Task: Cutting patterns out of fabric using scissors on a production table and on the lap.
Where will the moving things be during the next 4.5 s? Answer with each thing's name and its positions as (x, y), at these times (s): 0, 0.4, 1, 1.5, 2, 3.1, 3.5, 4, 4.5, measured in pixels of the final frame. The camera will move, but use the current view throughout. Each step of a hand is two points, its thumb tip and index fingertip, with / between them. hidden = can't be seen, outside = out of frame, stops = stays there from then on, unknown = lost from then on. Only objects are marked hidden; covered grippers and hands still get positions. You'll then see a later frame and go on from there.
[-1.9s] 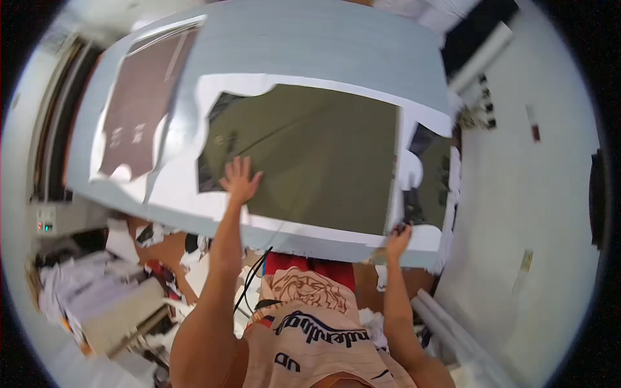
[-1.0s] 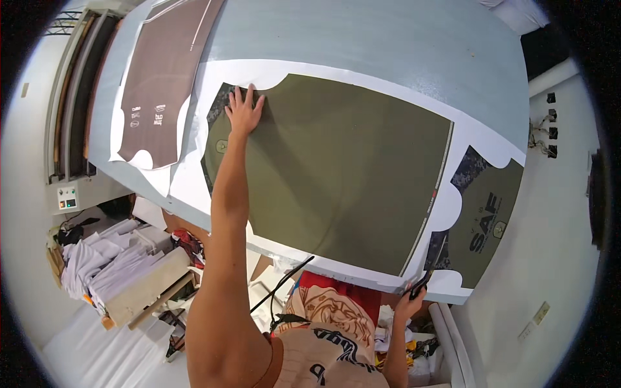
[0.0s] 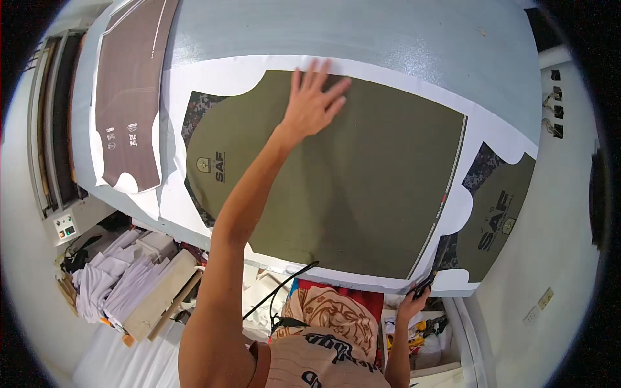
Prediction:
large black-handled scissors: (431, 275) (428, 273) (422, 260) (431, 255) (421, 267) (370, 120) (378, 100) (385, 105) (408, 296)
left hand: (346, 107)/(352, 87) (316, 74)/(308, 52) (344, 132)/(334, 101) (277, 224)/(245, 204) (254, 220)/(217, 202) (268, 221)/(222, 207) (273, 221)/(227, 209) (274, 218)/(227, 205) (265, 211)/(222, 197)
right hand: (416, 289)/(427, 285) (412, 286)/(425, 281) (408, 276)/(421, 269) (414, 265)/(427, 260) (404, 277)/(409, 279) (353, 137)/(373, 134) (370, 124)/(382, 122) (378, 132)/(391, 126) (401, 303)/(400, 308)

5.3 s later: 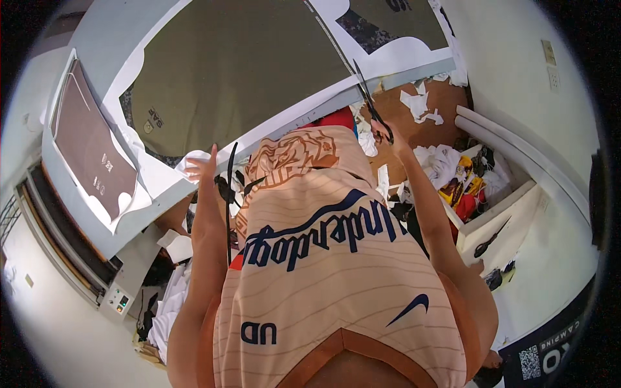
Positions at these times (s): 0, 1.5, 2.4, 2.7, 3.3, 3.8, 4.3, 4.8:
large black-handled scissors: (371, 105) (368, 92) (363, 86) (361, 79) (358, 63) (351, 53) (345, 48) (337, 37)
right hand: (372, 122)/(374, 131) (369, 105)/(377, 119) (362, 97)/(371, 111) (361, 88)/(369, 102) (360, 73)/(370, 90) (352, 66)/(363, 81) (346, 60)/(355, 75) (336, 48)/(347, 63)

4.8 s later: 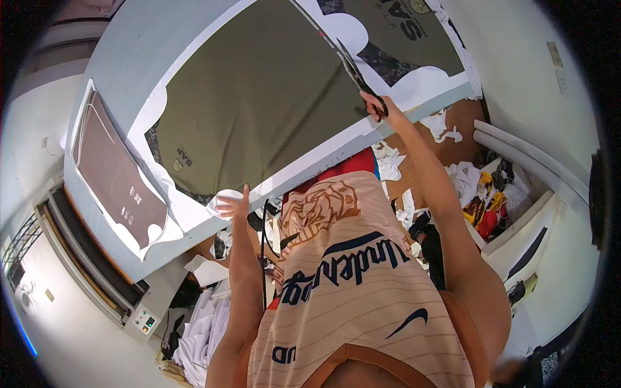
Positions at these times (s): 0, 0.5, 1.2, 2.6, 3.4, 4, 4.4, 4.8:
large black-handled scissors: (362, 82) (355, 73) (341, 60) (320, 35) (310, 20) (306, 16) (302, 11) (297, 10)
olive shirt panel with small SAF logo: (260, 105) (261, 97) (256, 96) (247, 96) (246, 95) (244, 94) (251, 85) (251, 85)
right hand: (361, 94)/(372, 109) (356, 86)/(368, 100) (341, 74)/(356, 87) (319, 46)/(335, 59) (309, 28)/(322, 42) (302, 25)/(322, 37) (303, 22)/(320, 35) (296, 19)/(315, 32)

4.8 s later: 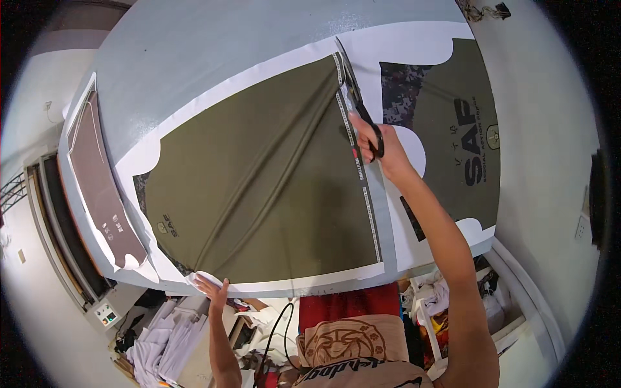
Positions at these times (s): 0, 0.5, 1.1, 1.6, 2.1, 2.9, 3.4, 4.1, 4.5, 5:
large black-handled scissors: (357, 99) (362, 96) (365, 101) (362, 98) (361, 98) (362, 90) (364, 82) (363, 83) (368, 85) (360, 112)
olive shirt panel with small SAF logo: (265, 179) (272, 173) (271, 169) (268, 168) (267, 170) (267, 171) (267, 171) (270, 173) (265, 179) (278, 164)
left hand: (227, 280)/(197, 274) (229, 276)/(200, 270) (230, 272)/(201, 268) (229, 272)/(200, 268) (230, 273)/(201, 269) (229, 274)/(201, 270) (230, 274)/(202, 270) (232, 273)/(202, 270) (214, 280)/(212, 279) (317, 227)/(267, 212)
right hand: (351, 115)/(369, 142) (360, 113)/(375, 138) (358, 111)/(375, 136) (356, 112)/(375, 134) (358, 112)/(377, 134) (361, 98)/(378, 121) (363, 93)/(377, 117) (366, 82)/(376, 112) (375, 91)/(383, 121) (351, 134)/(363, 150)

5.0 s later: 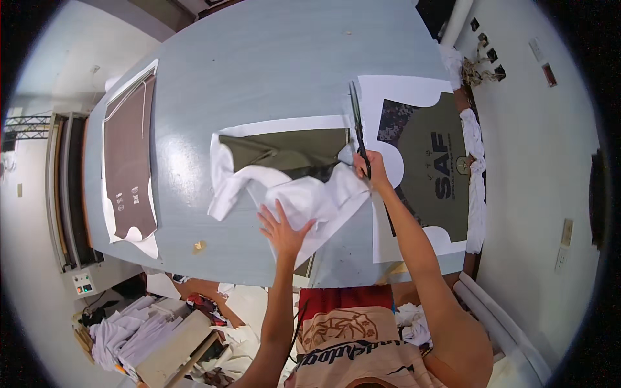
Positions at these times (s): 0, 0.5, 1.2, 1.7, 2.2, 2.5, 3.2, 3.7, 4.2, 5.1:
large black-handled scissors: (360, 141) (428, 185) (416, 194) (409, 203) (407, 216) (442, 219) (346, 235) (296, 236) (323, 235) (379, 253)
olive shirt panel with small SAF logo: (289, 179) (293, 175) (280, 170) (179, 149) stops
olive printed fabric sheet with large SAF logo: (429, 167) (429, 167) (429, 167) (429, 167) (446, 194) (436, 167) (384, 155) (326, 157) (304, 170) (280, 168)
left hand: (314, 223)/(278, 201) (312, 221)/(275, 203) (256, 192)/(251, 187) (437, 112)/(441, 96) (442, 138)/(447, 119) (393, 120)/(391, 96) (291, 136)/(283, 116) (212, 159)/(201, 148) (215, 176)/(199, 163) (253, 211)/(232, 194)
right hand: (351, 155)/(358, 168) (413, 193)/(420, 196) (407, 212)/(418, 216) (401, 229)/(414, 226) (402, 239)/(420, 225) (434, 234)/(457, 225) (343, 240)/(367, 226) (298, 257)/(316, 238) (314, 254)/(336, 245) (365, 276)/(376, 279)

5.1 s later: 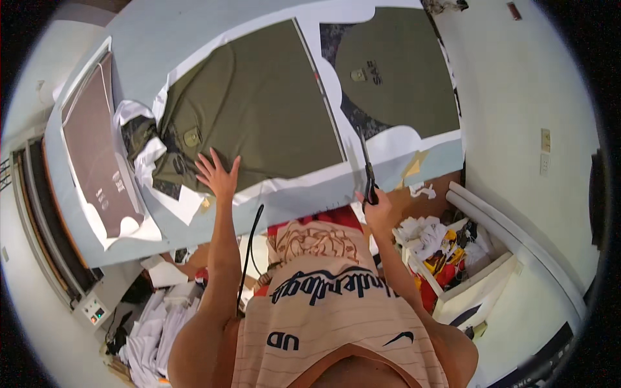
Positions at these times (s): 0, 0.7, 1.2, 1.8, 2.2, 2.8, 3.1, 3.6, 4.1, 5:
large black-handled scissors: (369, 170) (364, 200) (362, 200) (360, 193) (360, 192) (358, 191) (357, 191) (357, 189) (355, 186) (356, 181)
olive printed fabric sheet with large SAF logo: (250, 112) hidden hidden (260, 120) (255, 119) (257, 125) stops
right hand: (360, 193)/(371, 194) (360, 215)/(363, 222) (357, 215)/(360, 223) (357, 210)/(361, 219) (356, 208)/(359, 216) (354, 206)/(356, 214) (354, 208)/(359, 217) (353, 206)/(358, 215) (351, 205)/(355, 213) (351, 199)/(358, 208)

